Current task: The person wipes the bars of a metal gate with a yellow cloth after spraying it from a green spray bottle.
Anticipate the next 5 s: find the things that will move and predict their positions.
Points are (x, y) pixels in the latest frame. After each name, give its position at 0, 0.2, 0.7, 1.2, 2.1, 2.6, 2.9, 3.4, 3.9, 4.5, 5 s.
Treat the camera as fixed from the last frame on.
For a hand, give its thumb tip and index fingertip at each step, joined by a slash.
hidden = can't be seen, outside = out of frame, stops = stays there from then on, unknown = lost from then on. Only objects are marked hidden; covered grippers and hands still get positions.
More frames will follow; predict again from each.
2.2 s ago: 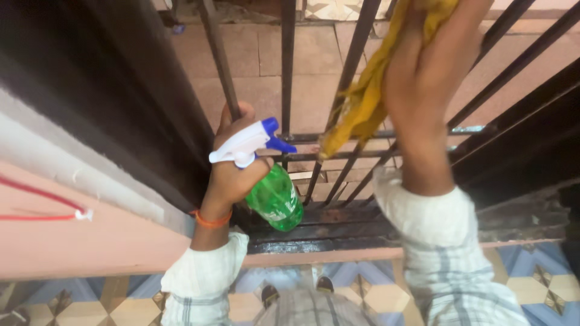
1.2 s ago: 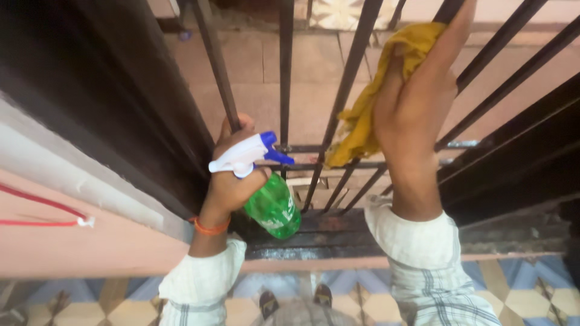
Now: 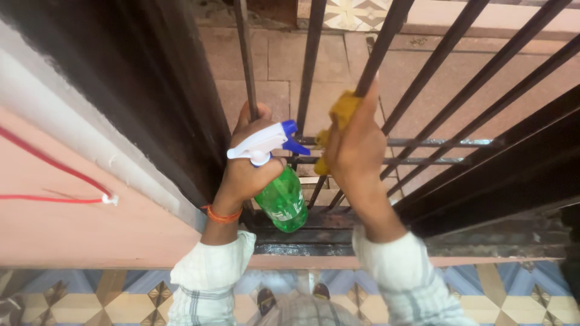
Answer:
green spray bottle: (276, 186) (277, 188) (276, 189) (275, 192) (267, 198) (253, 201) (249, 199) (243, 204) (244, 222) (248, 231) (247, 226)
yellow cloth: (339, 118) (339, 123) (351, 79) (333, 128) (340, 99) (311, 139) (336, 154) (263, 96) (269, 98) (245, 47) (260, 126)
left hand: (278, 158)/(281, 136) (277, 160)/(283, 135) (282, 163)/(285, 145) (277, 159)/(277, 131) (272, 164)/(276, 141) (265, 164)/(271, 146) (262, 161)/(263, 140) (260, 163)/(263, 146) (261, 188)/(264, 176) (267, 195)/(276, 175) (263, 191)/(266, 158)
right hand: (346, 98)/(376, 64) (341, 114)/(380, 76) (378, 44)/(434, 4) (343, 98)/(395, 62) (365, 63)/(416, 25) (321, 115)/(361, 90) (359, 134)/(378, 93) (274, 49)/(275, 29) (280, 102)/(285, 92) outside (273, 104)/(291, 92)

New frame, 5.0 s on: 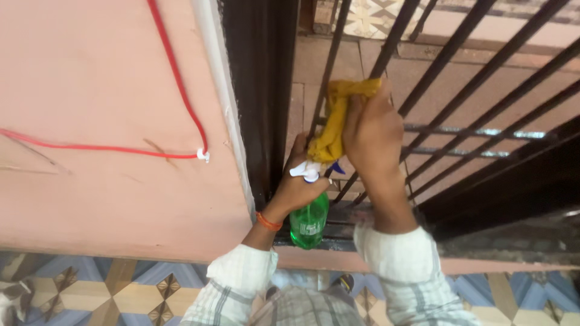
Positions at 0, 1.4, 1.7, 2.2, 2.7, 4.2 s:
yellow cloth: (337, 116) (355, 77) (341, 102) (403, 104) (303, 59) (308, 90)
left hand: (324, 179)/(331, 148) (324, 183)/(329, 152) (323, 179)/(329, 154) (323, 180)/(329, 149) (325, 185)/(327, 160) (327, 180)/(329, 166)
right hand: (355, 96)/(371, 86) (406, 3)/(406, 1) (372, 65)/(372, 57) (413, 107)/(444, 77) (322, 32)/outside (335, 33)/outside

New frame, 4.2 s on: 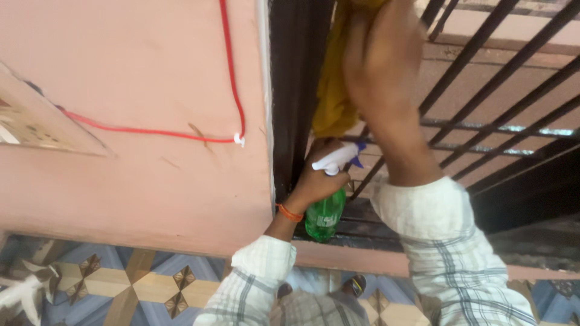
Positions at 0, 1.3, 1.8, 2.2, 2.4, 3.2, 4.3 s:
yellow cloth: (335, 81) (329, 78) (388, 127) (363, 143) (365, 137) (354, 118) (359, 184)
left hand: (346, 173)/(348, 159) (344, 171)/(345, 161) (349, 168)/(351, 144) (349, 171)/(359, 144) (350, 171)/(357, 144) (346, 170)/(356, 152) (346, 169)/(352, 155)
right hand: (362, 27)/outside (333, 79)/(361, 49) (430, 113)/(440, 103) (376, 120)/(376, 95) (366, 116)/(361, 92) (374, 149)/(364, 95) (362, 128)/(354, 89)

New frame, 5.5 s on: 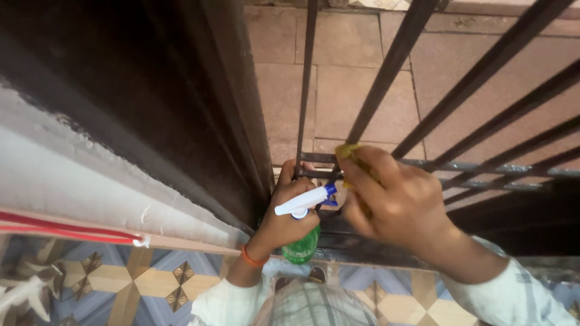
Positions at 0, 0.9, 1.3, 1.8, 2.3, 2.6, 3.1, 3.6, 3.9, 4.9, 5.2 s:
green spray bottle: (301, 235) (302, 232) (307, 231) (313, 233) (313, 229) (312, 227) (312, 224) (316, 227) (313, 227) (314, 224) (321, 227)
yellow cloth: (349, 158) (383, 160) (365, 167) (369, 160) (439, 204) (430, 212) (420, 214) (427, 217) (450, 208) (453, 213) (493, 172)
left hand: (311, 208)/(313, 203) (309, 206)/(314, 201) (313, 207)/(319, 199) (314, 209)/(321, 202) (313, 210)/(315, 202) (310, 207)/(311, 196) (312, 207)/(313, 197) (314, 204)/(319, 195) (311, 204)/(315, 193) (308, 200)/(309, 186) (311, 203)/(314, 187)
right hand: (357, 183)/(345, 158) (405, 179)/(384, 162) (378, 181)/(361, 157) (392, 187)/(367, 164) (460, 183)/(430, 163) (442, 174)/(420, 162) (435, 191)/(416, 160) (444, 177)/(427, 158) (464, 177)/(443, 158) (478, 180)/(459, 159) (510, 193)/(495, 165)

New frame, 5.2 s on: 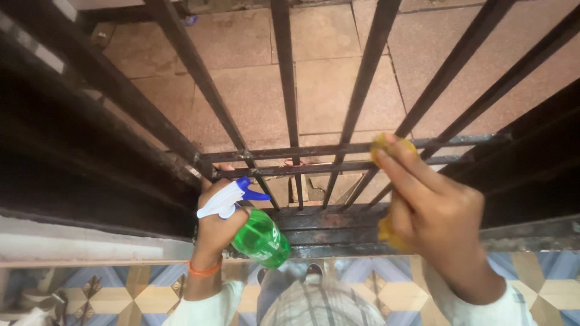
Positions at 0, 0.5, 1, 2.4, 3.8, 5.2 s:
green spray bottle: (256, 232) (255, 234) (249, 237) (251, 224) (252, 218) (246, 213)
yellow cloth: (384, 158) (399, 213) (389, 219) (380, 187) (431, 209) (414, 217)
left hand: (245, 210)/(244, 194) (242, 210)/(247, 187) (246, 209)/(250, 197) (246, 205)/(247, 192) (236, 196)/(226, 184) (225, 193)/(216, 174)
right hand: (407, 178)/(381, 151) (414, 175)/(388, 151) (408, 192)/(385, 163) (410, 181)/(402, 153) (462, 182)/(445, 158) (435, 183)/(436, 138)

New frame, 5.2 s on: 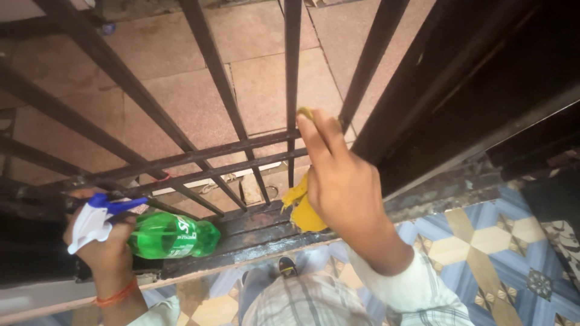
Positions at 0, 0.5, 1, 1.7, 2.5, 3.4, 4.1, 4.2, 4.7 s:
green spray bottle: (159, 235) (157, 236) (162, 247) (166, 233) (157, 276) (151, 259) (155, 258) (151, 263) (150, 256)
yellow cloth: (304, 204) (296, 201) (300, 207) (290, 200) (69, 234) (82, 215) (82, 200) (64, 188) (109, 211)
left hand: (127, 219)/(113, 201) (123, 220)/(114, 203) (134, 236)/(129, 229) (151, 223)/(148, 216) (170, 229)/(138, 211) (159, 221)/(148, 215) (163, 223)/(152, 211) (161, 222)/(149, 213) (150, 224)/(143, 211)
right hand: (320, 165)/(307, 122) (304, 157)/(295, 119) (322, 162)/(305, 116) (303, 201)/(304, 191) (93, 229)/(51, 226) (97, 191)/(72, 191) (95, 197)/(69, 185) (64, 207)/(41, 197) (118, 200)/(94, 191)

